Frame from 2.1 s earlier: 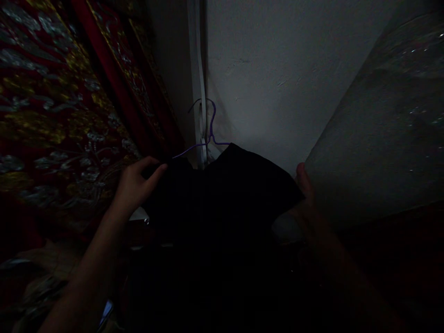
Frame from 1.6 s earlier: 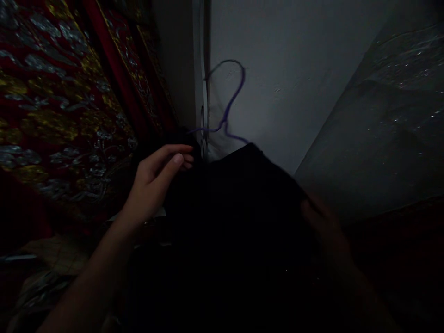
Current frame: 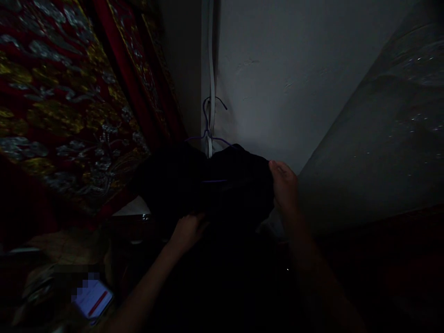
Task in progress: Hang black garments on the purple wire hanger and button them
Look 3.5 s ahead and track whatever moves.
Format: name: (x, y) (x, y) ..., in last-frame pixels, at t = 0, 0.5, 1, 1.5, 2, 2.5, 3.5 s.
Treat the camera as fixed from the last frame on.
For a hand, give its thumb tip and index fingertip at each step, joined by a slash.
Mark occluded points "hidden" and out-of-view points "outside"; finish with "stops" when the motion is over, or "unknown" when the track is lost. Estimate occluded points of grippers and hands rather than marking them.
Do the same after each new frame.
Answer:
black short-sleeved dress: (215, 227) (212, 221) (212, 222) (201, 235) (208, 235) (202, 234) (223, 257)
left hand: (206, 222)/(207, 221) (206, 233)/(192, 219) (208, 238)/(212, 235) (207, 207)/(208, 195) (204, 165)/(206, 167) unknown
right hand: (272, 162)/(269, 164) (206, 231)/(210, 238) (215, 225)/(214, 232) (222, 169)/(221, 175) (216, 176)/(217, 182) (217, 222)/(217, 229) (228, 188)/(224, 187)

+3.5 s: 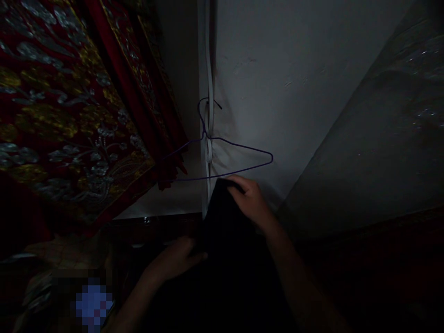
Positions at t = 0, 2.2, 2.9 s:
black short-sleeved dress: (225, 264) (211, 225) (233, 254)
purple wire hanger: (206, 139) (204, 139) (178, 162)
left hand: (207, 253)/(207, 255) (171, 156)/(172, 154) (186, 165)/(184, 166)
right hand: (229, 191)/(224, 190) (271, 164)/(255, 165) (275, 261)/(239, 234)

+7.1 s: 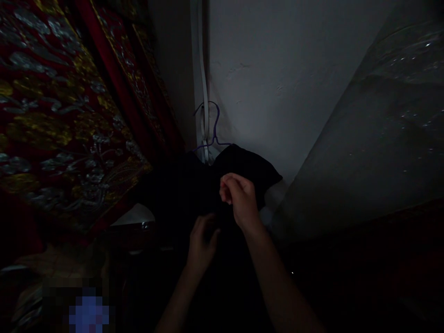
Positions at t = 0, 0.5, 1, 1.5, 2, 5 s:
black short-sleeved dress: (212, 231) (210, 233) (205, 241) (211, 285) (227, 270) (198, 288)
purple wire hanger: (214, 144) (214, 144) (214, 144) (214, 144) (214, 144) (160, 236)
left hand: (217, 228)/(216, 219) (195, 171)/(196, 171) unknown
right hand: (225, 175)/(222, 185) (215, 190)/(217, 199) (223, 234)/(221, 239) (204, 249)/(201, 228) (236, 201)/(229, 195) (228, 225)/(223, 197)

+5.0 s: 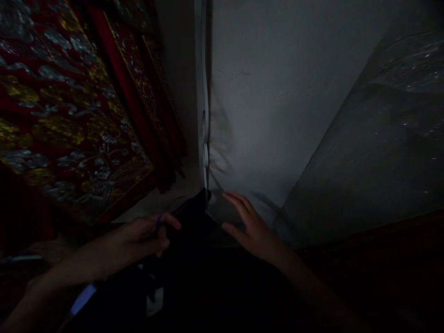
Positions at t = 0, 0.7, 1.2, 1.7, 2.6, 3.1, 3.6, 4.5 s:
black short-sleeved dress: (191, 282) (196, 263) (206, 236) (211, 238) (210, 238) (207, 235) (206, 233) (206, 242)
purple wire hanger: (158, 231) (151, 185) (206, 127) (206, 144) (204, 146) stops
left hand: (168, 240)/(178, 226) (154, 183)/(148, 170) (193, 235)/(208, 214) (201, 219)/(204, 216) (190, 234)/(185, 226) (215, 248)/(206, 261) (208, 253)/(204, 241) (204, 262)/(209, 253)
right hand: (224, 226)/(221, 199) (245, 183)/(239, 188) (287, 146)/(273, 148) (277, 172)/(268, 171) (276, 174)/(267, 173) (234, 232)/(233, 231) (216, 246)/(211, 247) (209, 257)/(209, 274)

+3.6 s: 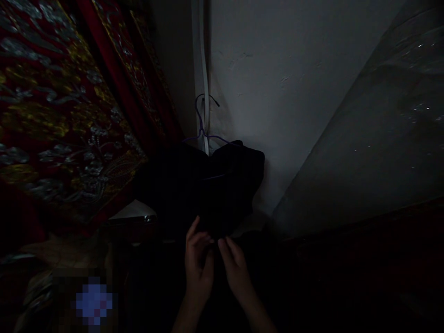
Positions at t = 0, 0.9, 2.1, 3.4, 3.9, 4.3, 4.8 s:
black short-sleeved dress: (208, 227) (208, 236) (213, 239) (200, 262) (214, 316) (223, 279) (207, 270)
left hand: (211, 247)/(207, 235) (208, 256)/(212, 247) (211, 244)/(214, 249) (149, 209)/(150, 213) (203, 218)/(206, 213) (195, 237)/(196, 239) (156, 200)/(156, 205)
right hand: (219, 239)/(214, 240) (213, 251)/(213, 267) (217, 162)/(217, 173) (211, 219)/(210, 231) (207, 227)/(207, 229) (227, 173)/(219, 172) (241, 170)/(251, 180)

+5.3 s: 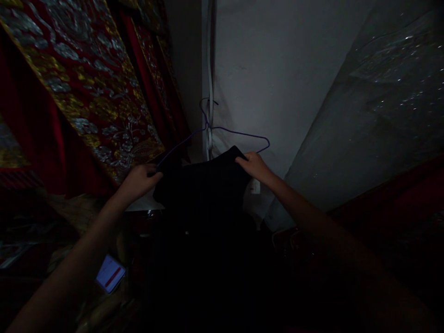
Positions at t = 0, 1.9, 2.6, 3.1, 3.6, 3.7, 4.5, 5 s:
black short-sleeved dress: (205, 236) (212, 220) (210, 216) (171, 263) (208, 208) (204, 205) (201, 221) (202, 220)
purple wire hanger: (209, 130) (206, 129) (175, 133) (193, 168) (231, 112) (219, 111) (214, 129) (214, 129)
left hand: (162, 173)/(157, 180) (175, 143)/(175, 143) (178, 133)/(178, 137) (223, 143)/(234, 162) (159, 173)/(178, 171) (164, 179)/(177, 176) (196, 211)/(189, 204) (191, 212)/(185, 207)
right hand: (235, 159)/(241, 167) (271, 139)/(255, 144) (256, 126)/(222, 142) unknown

